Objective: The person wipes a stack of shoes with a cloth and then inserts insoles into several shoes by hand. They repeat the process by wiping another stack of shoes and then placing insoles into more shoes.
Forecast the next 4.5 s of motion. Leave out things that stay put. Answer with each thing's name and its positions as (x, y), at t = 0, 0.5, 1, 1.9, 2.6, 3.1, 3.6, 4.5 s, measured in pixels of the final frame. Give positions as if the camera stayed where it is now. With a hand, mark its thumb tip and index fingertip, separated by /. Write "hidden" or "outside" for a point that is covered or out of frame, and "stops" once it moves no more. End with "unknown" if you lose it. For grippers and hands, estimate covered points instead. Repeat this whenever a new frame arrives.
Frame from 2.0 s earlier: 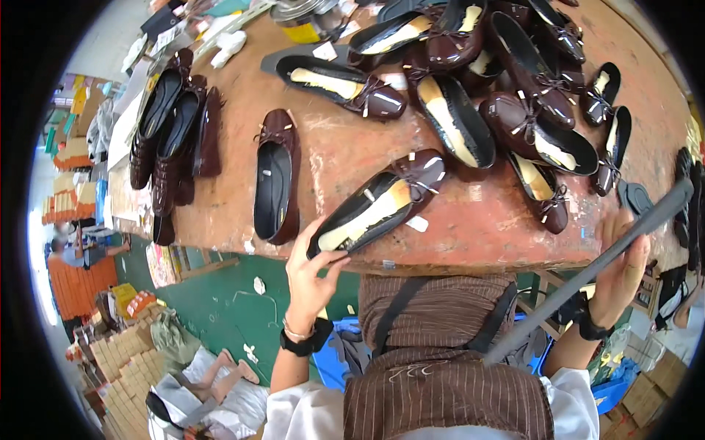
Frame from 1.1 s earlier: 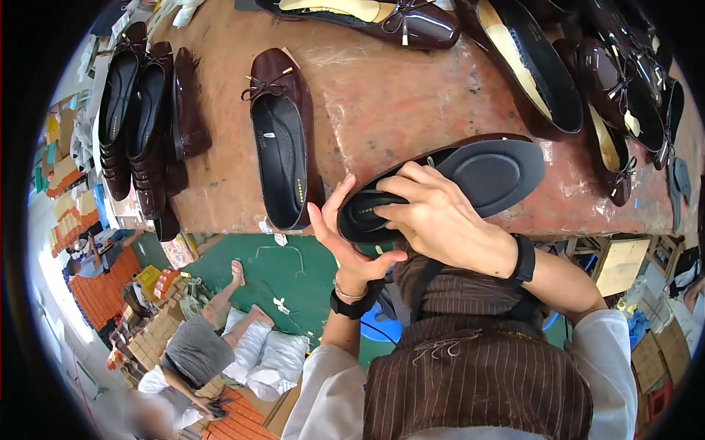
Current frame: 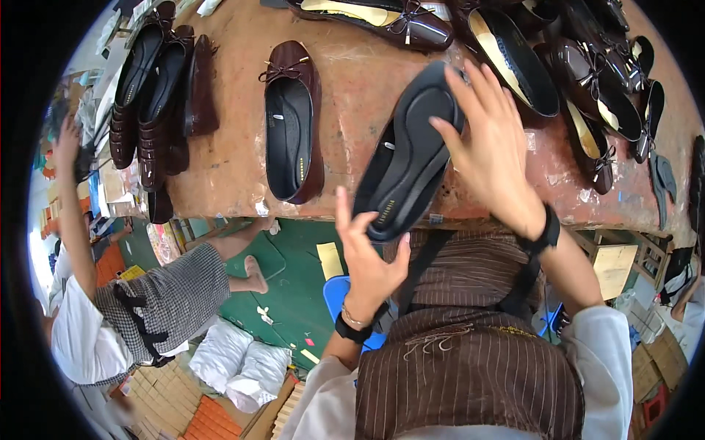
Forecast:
burgundy flat shoe with bow: (383, 165) (420, 138) (420, 133) (227, 97) (281, 116) stops
burgundy flat shoe with bow: (583, 23) (583, 23) (583, 23) (583, 23) (583, 23) (594, 44) (431, 156) (433, 142)
black insole: (410, 152) (422, 160) (417, 161) (229, 122) (280, 137) stops
black insole: hidden hidden hidden (675, 193) (658, 172) (702, 220) (654, 167) (458, 154)
left hand: (404, 233)/(377, 212) (456, 243)/(449, 224) (459, 238)/(451, 218) (291, 206)/(269, 192) (526, 143)/(565, 104) (595, 93)/(626, 71) (498, 175)/(491, 131) (418, 229)/(321, 155)
right hand: (447, 119)/(443, 88) (445, 171)/(423, 138) (429, 158)/(419, 118) (632, 200)/(632, 183) (647, 195)/(660, 192) (680, 239)/(684, 215) (671, 177)/(660, 142) (414, 197)/(398, 179)

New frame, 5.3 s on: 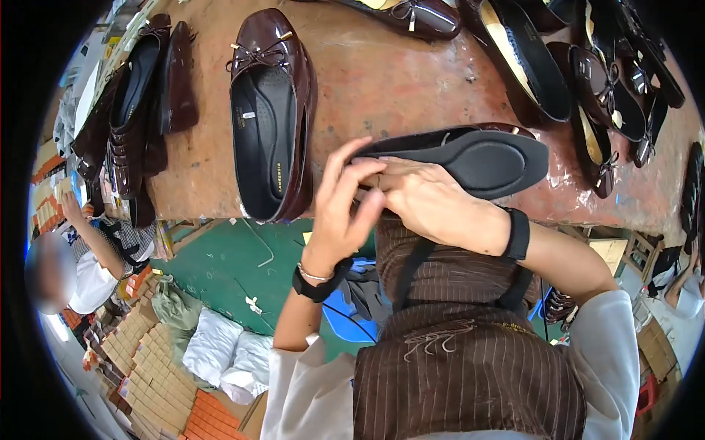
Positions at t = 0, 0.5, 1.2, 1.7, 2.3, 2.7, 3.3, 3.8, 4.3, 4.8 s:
burgundy flat shoe with bow: (441, 140) (361, 160) (388, 133) (395, 126) (391, 104) (377, 153) (231, 117) (250, 93) stops
burgundy flat shoe with bow: (600, 90) (600, 90) (600, 90) (600, 90) (600, 90) (600, 90) (591, 37) outside stops
black insole: (457, 167) (402, 151) (386, 159) (385, 148) (371, 157) (359, 165) (230, 141) (249, 124) stops
left hand: (378, 196)/(372, 160) (377, 228)/(344, 195) (426, 236)/(422, 208) (426, 240)/(424, 211) (421, 245)/(420, 217) (374, 274)/(357, 251) (284, 226)/(256, 199) (464, 186)/(493, 139) (583, 219)/(613, 209) (577, 216)/(601, 191)
right hand: (389, 208)/(367, 192) (442, 149)/(439, 116) (401, 143)/(378, 109) (406, 152)/(397, 107) (385, 138)/(381, 108) (487, 171)/(462, 149) (647, 116)/(654, 115) unknown

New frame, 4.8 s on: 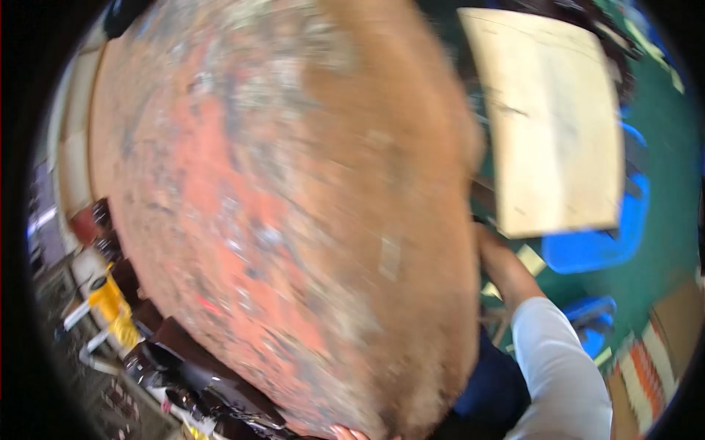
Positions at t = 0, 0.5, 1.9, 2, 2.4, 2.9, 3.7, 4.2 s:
burgundy flat shoe with bow: (259, 434) (259, 434) (259, 434) (245, 430) outside outside outside outside
black insole: hidden hidden (555, 337) (541, 364) (410, 428) outside outside outside
left hand: outside/(355, 432) outside/(388, 426) (236, 434)/(212, 433) (268, 422)/(237, 409) outside outside outside outside
right hand: (421, 211)/(414, 194) (278, 267)/(271, 254) (567, 383)/(573, 320) (558, 406)/(564, 347) outside/(457, 414) outside outside outside

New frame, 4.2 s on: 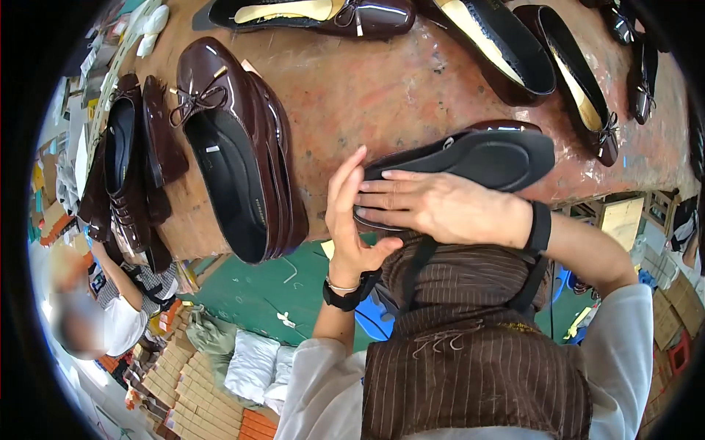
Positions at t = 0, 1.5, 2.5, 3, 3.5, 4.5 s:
burgundy flat shoe with bow: (280, 165) (280, 165) (280, 165) hidden hidden (323, 107)
burgundy flat shoe with bow: (226, 152) (226, 152) (226, 152) (226, 152) (271, 126) (369, 85)
burgundy flat shoe with bow: (441, 148) (425, 135) (434, 134) (356, 150) (219, 136) (402, 90)
burgundy flat shoe with bow: (293, 170) (293, 170) hidden hidden hidden (285, 112)
burgundy flat shoe with bow: (575, 86) (575, 86) (575, 86) (599, 53) (624, 111) (624, 111)
black insole: (463, 170) (423, 167) (428, 170) (373, 201) (247, 160) hidden
left hand: (406, 247)/(346, 168) (462, 241)/(451, 207) (473, 247)/(453, 200) (336, 236)/(328, 220) (243, 208)/(208, 166) (376, 180)/(267, 157)
right hand: (407, 219)/(371, 204) (436, 138)/(420, 106) (434, 136)/(420, 117) (569, 91)/(571, 82) unknown

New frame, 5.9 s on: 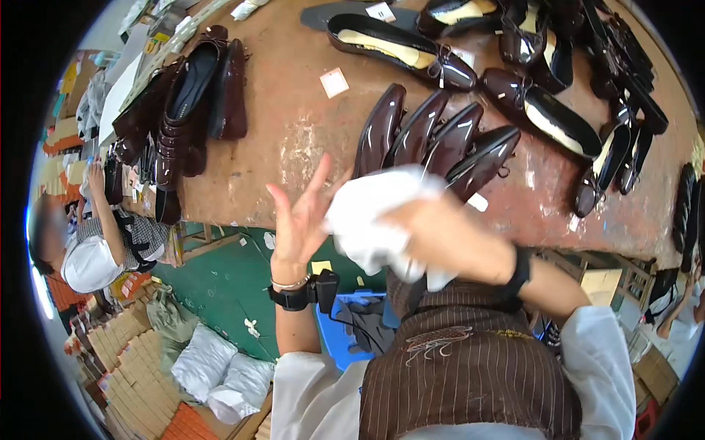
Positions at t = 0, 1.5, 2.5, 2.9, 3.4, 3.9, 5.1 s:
burgundy flat shoe with bow: (416, 134) (446, 252) (407, 131) (403, 173) hidden hidden hidden
burgundy flat shoe with bow: (452, 143) (432, 251) (376, 133) (370, 165) (224, 102) (150, 81) hidden
burgundy flat shoe with bow: (483, 165) (412, 217) (337, 135) (328, 155) (146, 33) (170, 53) (154, 50)
burgundy flat shoe with bow: (378, 132) (459, 247) (435, 129) (418, 192) hidden hidden hidden
burgundy flat shoe with bow: (402, 52) (402, 52) (402, 52) (402, 52) (402, 52) (402, 52) (427, 125)
black insole: hidden (428, 228) hidden hidden (152, 60) (168, 60) (154, 54)
white cloth: (380, 220) (410, 95) (398, 218) (447, 164) (472, 70) outside outside
left hand: (260, 181)/(336, 158) (407, 240)/(400, 193) (353, 246)/(386, 240) (340, 219)/(351, 191) (161, 105)/(131, 80) (157, 90)/(139, 84) (376, 182)/(362, 176)
right hand: (403, 216)/(390, 202) (495, 166)/(506, 94) (425, 222)/(418, 161) (434, 195)/(429, 166) outside outside (638, 63)/(625, 59)

